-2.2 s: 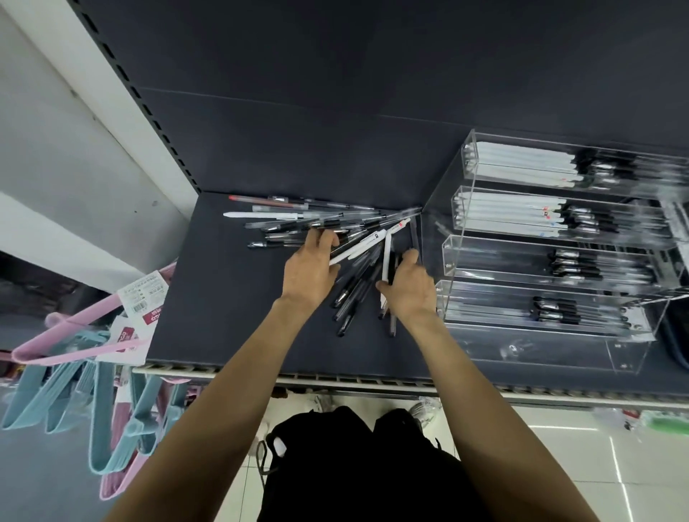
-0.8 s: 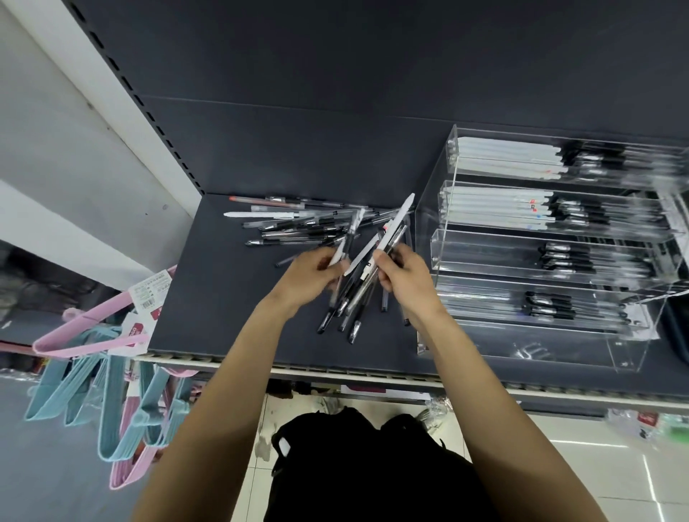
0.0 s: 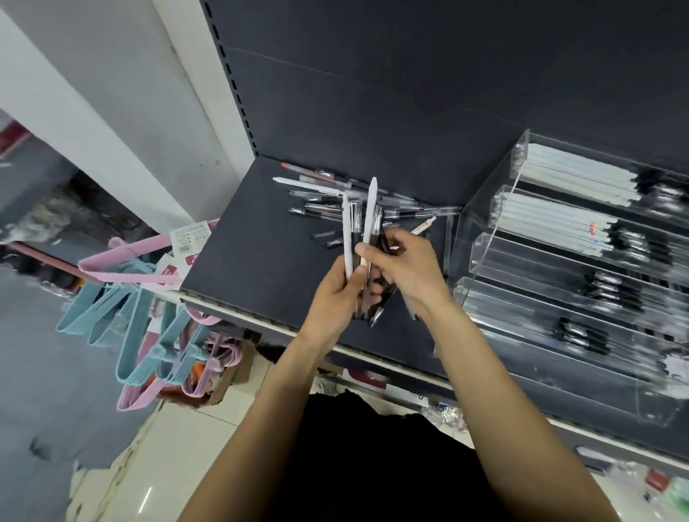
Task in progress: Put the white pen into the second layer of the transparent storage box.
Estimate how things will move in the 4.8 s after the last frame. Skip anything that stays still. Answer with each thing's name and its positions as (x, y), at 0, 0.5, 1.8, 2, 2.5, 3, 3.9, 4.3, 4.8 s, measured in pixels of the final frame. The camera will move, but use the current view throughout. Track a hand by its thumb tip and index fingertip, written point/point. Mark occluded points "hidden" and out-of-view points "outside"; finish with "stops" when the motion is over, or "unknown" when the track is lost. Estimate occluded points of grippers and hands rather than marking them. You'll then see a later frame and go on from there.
white pen: (348, 236) (322, 239) (286, 249) (288, 252) (302, 261) (327, 255) (267, 228) (277, 229) (374, 269)
white pen: (369, 223) (342, 224) (295, 239) (295, 242) (309, 259) (331, 263) (253, 231) (268, 230) (366, 269)
black gel pen: hidden hidden (324, 266) (323, 266) (337, 271) (350, 269) (282, 236) (300, 238) (391, 278)
black gel pen: hidden hidden (315, 272) (314, 269) (329, 275) (345, 273) (269, 240) (289, 238) (390, 282)
black gel pen: hidden hidden (307, 260) (308, 262) (324, 273) (340, 272) (269, 244) (288, 240) (383, 288)
left hand: (364, 263)/(374, 255) (343, 263)/(353, 260) (307, 268)/(317, 264) (309, 270)/(315, 260) (327, 276)/(341, 267) (346, 278)/(354, 276) (287, 251)/(296, 239) (307, 253)/(312, 252) (400, 289)/(411, 279)
right hand: (356, 245)/(365, 245) (334, 225)/(346, 242) (310, 231)/(319, 230) (306, 225)/(317, 223) (309, 234)/(309, 219) (309, 230)/(313, 220) (295, 257)/(295, 253) (308, 280)/(306, 270) (418, 316)/(417, 308)

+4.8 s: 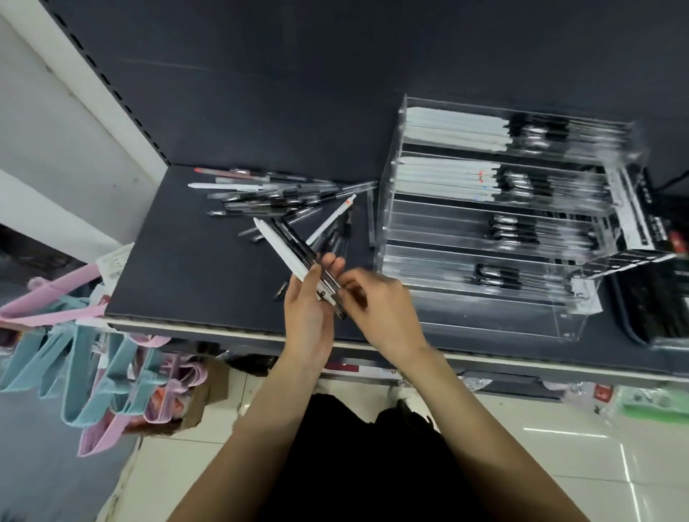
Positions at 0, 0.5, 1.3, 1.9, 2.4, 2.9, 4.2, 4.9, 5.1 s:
white pen: (291, 253) (421, 291) (460, 308) (455, 306) (442, 305) (452, 314) (442, 308) (451, 273) (480, 222)
white pen: (283, 254) (414, 293) (455, 310) (448, 307) (432, 307) (438, 315) (430, 310) (430, 284) (411, 282)
black gel pen: (310, 258) (534, 267) (522, 271) (537, 274) (537, 274) (537, 274) hidden hidden hidden
black gel pen: (305, 262) (445, 295) (491, 317) (520, 290) (528, 278) (558, 286) hidden hidden hidden
black gel pen: (304, 269) (435, 303) (473, 322) (468, 318) (457, 310) (468, 312) (526, 277) hidden hidden
left hand: (319, 266)/(330, 255) (437, 292)/(450, 287) (479, 317)/(489, 308) (479, 311)/(485, 301) (460, 308)/(465, 291) (470, 315)/(479, 297) (458, 308)/(469, 297) (462, 282)/(464, 263) (449, 279)/(450, 264)
right hand: (340, 289)/(339, 282) (576, 287)/(578, 281) (582, 291)/(571, 289) (535, 319)/(526, 306) (571, 294)/(569, 290) (502, 342)/(499, 328) (534, 285)/(516, 281) (491, 293)/(489, 288) (523, 231)/(521, 223)

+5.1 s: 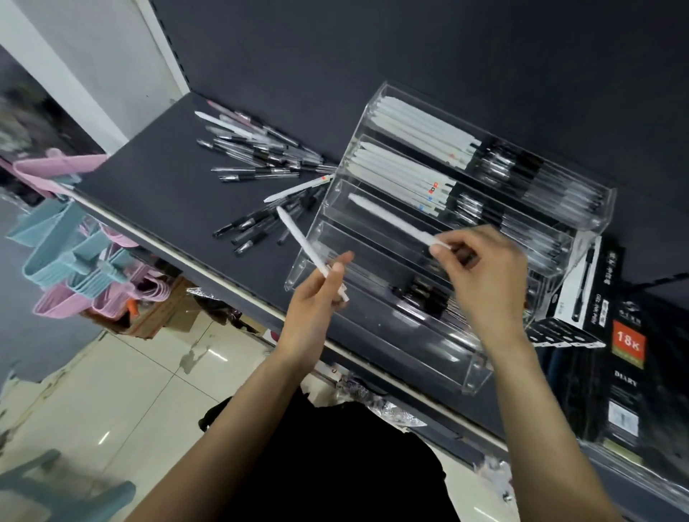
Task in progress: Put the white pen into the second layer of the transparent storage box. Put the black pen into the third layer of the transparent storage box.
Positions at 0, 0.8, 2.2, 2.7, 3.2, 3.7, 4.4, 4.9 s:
white pen: (396, 221) (373, 234) stops
white pen: (311, 253) (307, 247) (379, 231) stops
left hand: (341, 262)/(357, 253) (329, 246)/(331, 254) (340, 209)/(351, 196) (257, 229)/(253, 195) (241, 209)/(243, 201) (225, 190)/(232, 194) (228, 208)/(243, 222) (252, 241)/(267, 240)
right hand: (434, 246)/(437, 238) (392, 218)/(387, 212) (388, 210)/(381, 195) (272, 211)/(299, 207) (278, 216)/(306, 221) (255, 188)/(251, 195) (238, 199)/(254, 197) (277, 218)/(282, 210)

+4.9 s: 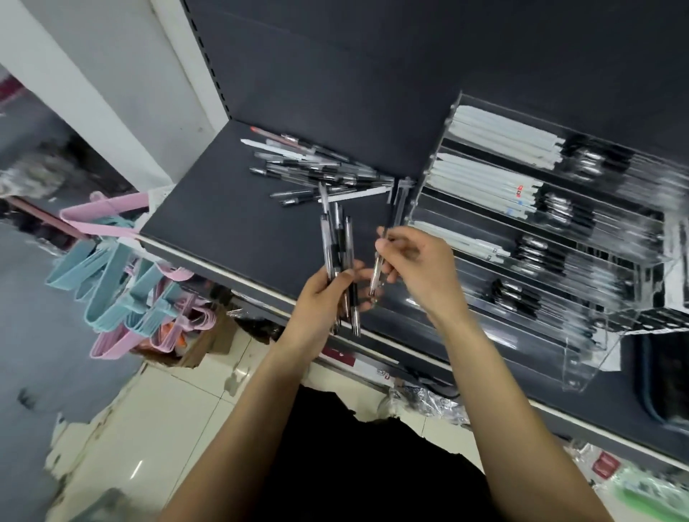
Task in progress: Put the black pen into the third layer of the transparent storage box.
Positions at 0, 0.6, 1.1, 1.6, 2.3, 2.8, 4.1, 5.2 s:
black gel pen: hidden (333, 248) (303, 228) (327, 246) (295, 218) (330, 241) (321, 234) (377, 238)
black gel pen: hidden hidden hidden hidden hidden hidden (318, 235) (368, 249)
black gel pen: hidden hidden hidden hidden hidden hidden (313, 237) (364, 252)
black gel pen: hidden hidden hidden hidden hidden hidden (308, 238) (359, 255)
black gel pen: hidden hidden hidden hidden hidden hidden (300, 234) (349, 253)
left hand: (350, 267)/(365, 265) (325, 256)/(342, 248) (301, 231)/(324, 223) (323, 247)/(340, 237) (308, 229)/(319, 213) (324, 262)/(339, 249) (318, 252)/(326, 238) (376, 261)/(386, 247)
right hand: (376, 242)/(376, 233) (331, 255)/(333, 248) (300, 228)/(298, 216) (318, 210)/(319, 198) (319, 246)/(323, 242) (295, 178)/(310, 189) (328, 235)/(328, 232) (405, 274)/(410, 267)

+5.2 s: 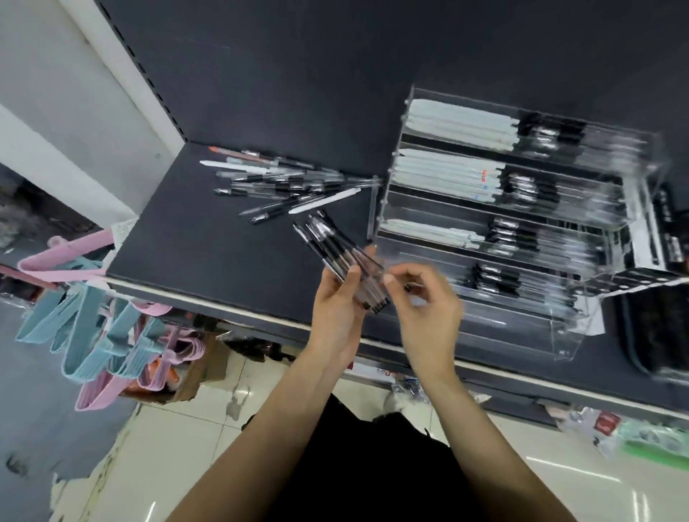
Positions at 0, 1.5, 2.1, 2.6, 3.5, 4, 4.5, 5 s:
black gel pen: (353, 245) (514, 287) stops
black gel pen: (347, 256) (437, 310) (438, 303) (509, 309) (505, 326) (503, 334) stops
black gel pen: (343, 260) (433, 315) (428, 310) (418, 316) (458, 320) (498, 325) stops
black gel pen: (338, 264) (425, 317) (421, 314) (411, 319) (446, 325) (387, 340) (429, 332) (469, 323)
black gel pen: (328, 264) (424, 320) (422, 318) (408, 322) (443, 328) (383, 344) (429, 339) (464, 326)
left hand: (357, 268)/(364, 252) (449, 318)/(453, 304) (458, 318)/(460, 300) (439, 326)/(441, 307) (480, 336)/(482, 310) (414, 341)/(419, 321) (454, 337)/(466, 316) (490, 334)/(500, 312)
right hand: (387, 276)/(390, 270) (530, 292)/(499, 281) (471, 337)/(479, 324) (544, 327)/(535, 318) (480, 353)/(474, 329) (530, 333)/(505, 324) (504, 349)/(493, 338) (498, 357)/(494, 339)

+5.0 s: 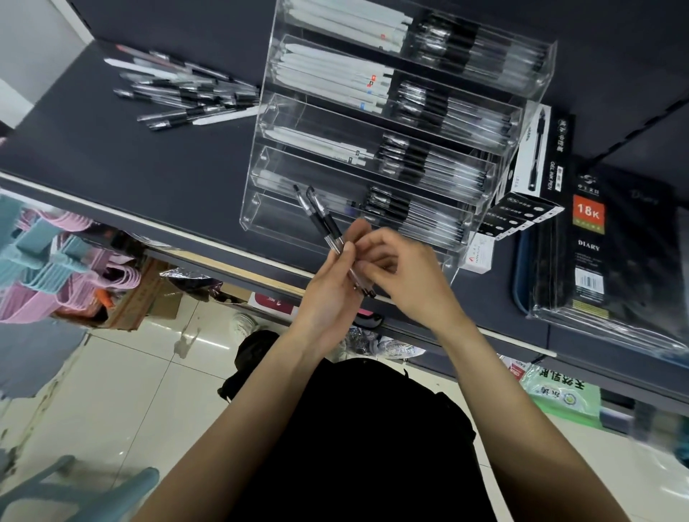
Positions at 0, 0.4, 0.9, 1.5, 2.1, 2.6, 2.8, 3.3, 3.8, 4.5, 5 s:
black gel pen: (338, 237) (385, 249) (393, 253) stops
black gel pen: (327, 236) (288, 243) (290, 255) (388, 239) (393, 243) (391, 246) (396, 250) (380, 242) (362, 233) stops
white pen with red mark: (230, 115) (230, 115) (230, 115) (230, 115) (230, 115) (230, 115) (230, 115) (230, 115) (225, 122) (225, 153) (212, 143)
pair of black gel pens: (185, 115) (185, 115) (185, 115) (185, 115) (185, 115) (185, 115) (185, 115) (185, 115) (188, 113) (186, 132) (172, 130)
left hand: (350, 244)/(370, 227) (308, 243)/(328, 236) (312, 249)/(317, 250) (335, 237)/(335, 233) (354, 244)/(352, 244) (357, 237)/(353, 227) (362, 241)/(358, 233) (141, 120)/(147, 133) (174, 121)/(176, 95) (176, 129)/(184, 116) (172, 128)/(181, 122)
right hand: (352, 267)/(352, 249) (408, 257)/(400, 248) (411, 259)/(404, 258) (428, 259)/(430, 257) (452, 273)/(439, 265) (448, 268)/(424, 250) (437, 269)/(417, 254) (206, 155)/(187, 145) (243, 135)/(238, 110) (241, 157)/(242, 138) (216, 138)/(227, 141)

